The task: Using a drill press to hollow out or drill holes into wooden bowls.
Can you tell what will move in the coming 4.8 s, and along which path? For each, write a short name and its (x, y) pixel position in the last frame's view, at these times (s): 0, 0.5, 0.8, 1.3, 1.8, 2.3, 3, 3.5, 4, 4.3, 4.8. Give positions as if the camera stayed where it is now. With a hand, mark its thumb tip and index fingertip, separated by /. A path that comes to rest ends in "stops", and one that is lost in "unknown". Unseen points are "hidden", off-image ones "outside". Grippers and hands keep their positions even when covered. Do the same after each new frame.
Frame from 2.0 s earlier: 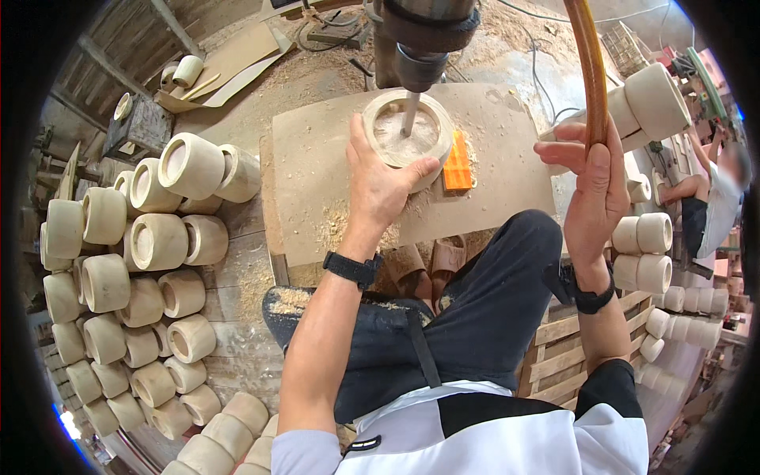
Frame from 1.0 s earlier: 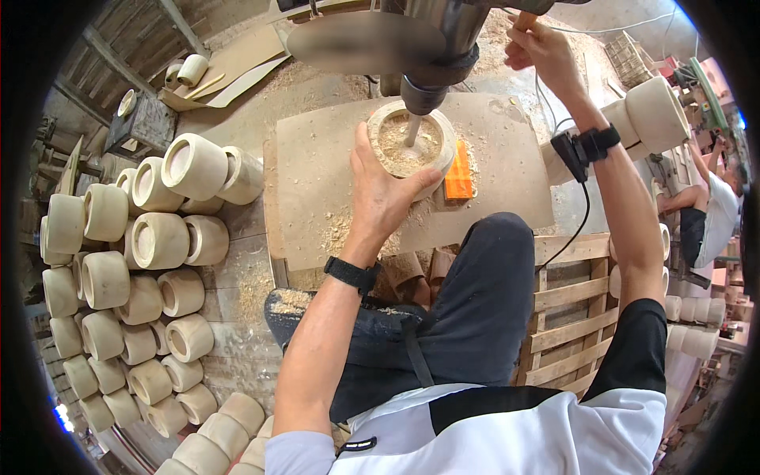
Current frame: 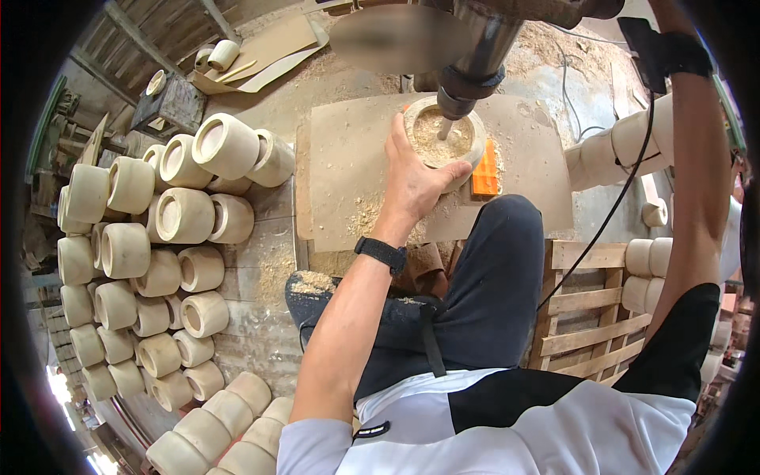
wooden bowl: (444, 138) (444, 136) (441, 137) (444, 136) (439, 134) (436, 146) (340, 265) (121, 470) outside outside outside
left hand: (466, 167)/(396, 113) (465, 164)/(395, 111) (460, 166)/(393, 113) (466, 169)/(403, 109) (473, 173)/(409, 106) (456, 192)/(394, 122) (316, 346)/(276, 304) unknown

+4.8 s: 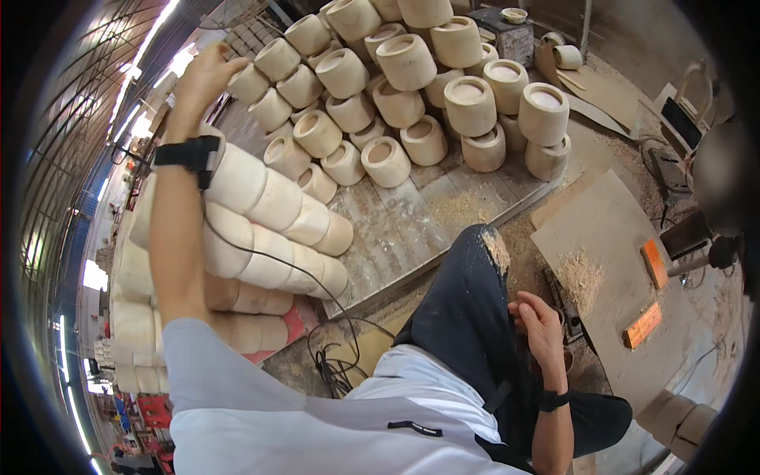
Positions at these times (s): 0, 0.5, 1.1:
wooden bowl: (342, 74) (341, 79) (329, 85)
left hand: (248, 62)/(227, 51) (348, 84)/(322, 65) (337, 89)/(315, 80)
right hand: (524, 307)/(519, 296) (549, 350)/(547, 343) (546, 358)/(545, 350)

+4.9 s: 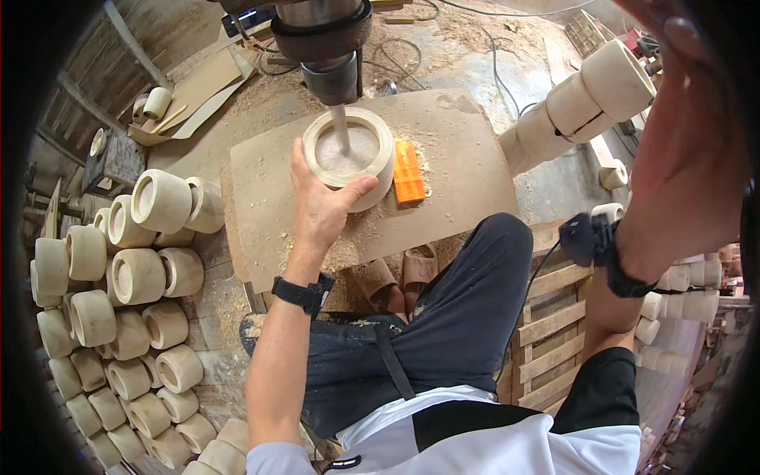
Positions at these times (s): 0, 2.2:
wooden bowl: (349, 154) (366, 133)
left hand: (373, 181)/(300, 140) (389, 161)/(331, 117)

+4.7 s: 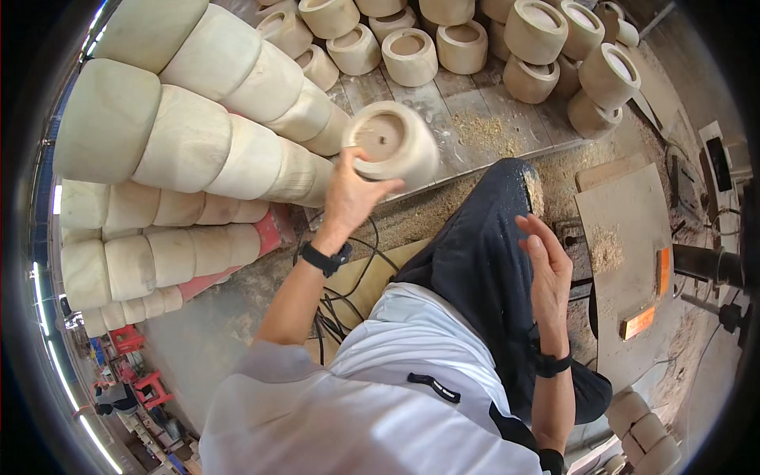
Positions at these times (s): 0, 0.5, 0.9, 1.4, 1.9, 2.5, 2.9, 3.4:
wooden bowl: (391, 146) (355, 162) (353, 157) (368, 159) stops
wooden bowl: (446, 9) (446, 9) (446, 9) (446, 9) outside (588, 49) (648, 236) (647, 246)
left hand: (399, 184)/(363, 157) (371, 184)/(341, 174) (370, 174)/(339, 167) (472, 77)/(464, 81) outside (563, 58)/(566, 22) (633, 248)/(656, 235) (596, 271)/(604, 248)
right hand: (532, 237)/(527, 215) (549, 270)/(542, 257) (551, 280)/(544, 268) (549, 289)/(541, 278) (560, 320)/(555, 310) (628, 378)/(629, 363) (644, 455)/(650, 440) (644, 445)/(650, 431)

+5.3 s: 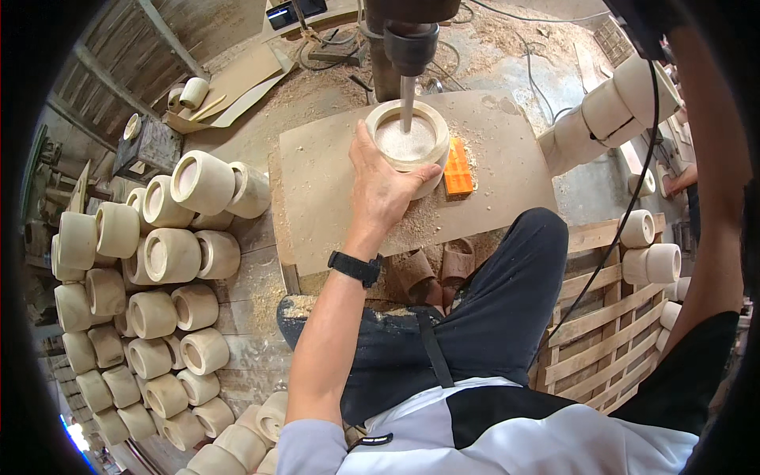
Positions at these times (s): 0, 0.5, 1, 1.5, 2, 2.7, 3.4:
wooden bowl: (407, 142) (347, 157) (403, 149) stops
drill press feed lever: hidden hidden (667, 86) (634, 89) (596, 83) (549, 70) (507, 24)
left hand: (435, 171)/(360, 121) (376, 177)/(304, 141) (429, 173)/(363, 124) (429, 172)/(365, 124) (432, 174)/(361, 125) (428, 176)/(361, 129) (429, 177)/(367, 127)

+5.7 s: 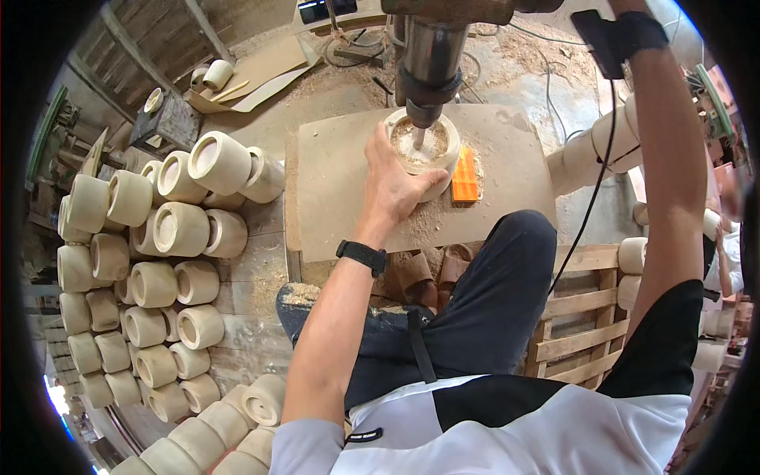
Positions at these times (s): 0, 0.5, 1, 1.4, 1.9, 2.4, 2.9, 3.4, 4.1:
wooden bowl: (423, 148) (420, 149) (426, 146) (425, 146) (441, 260) (294, 335) (241, 416) (246, 419) hidden
left hand: (440, 174)/(385, 121) (441, 176)/(383, 123) (445, 172)/(377, 122) (441, 184)/(385, 128) (370, 257)/(432, 241) (319, 370)/(266, 358) (260, 415)/(244, 432) (263, 428)/(241, 438) (130, 207)/(97, 215)

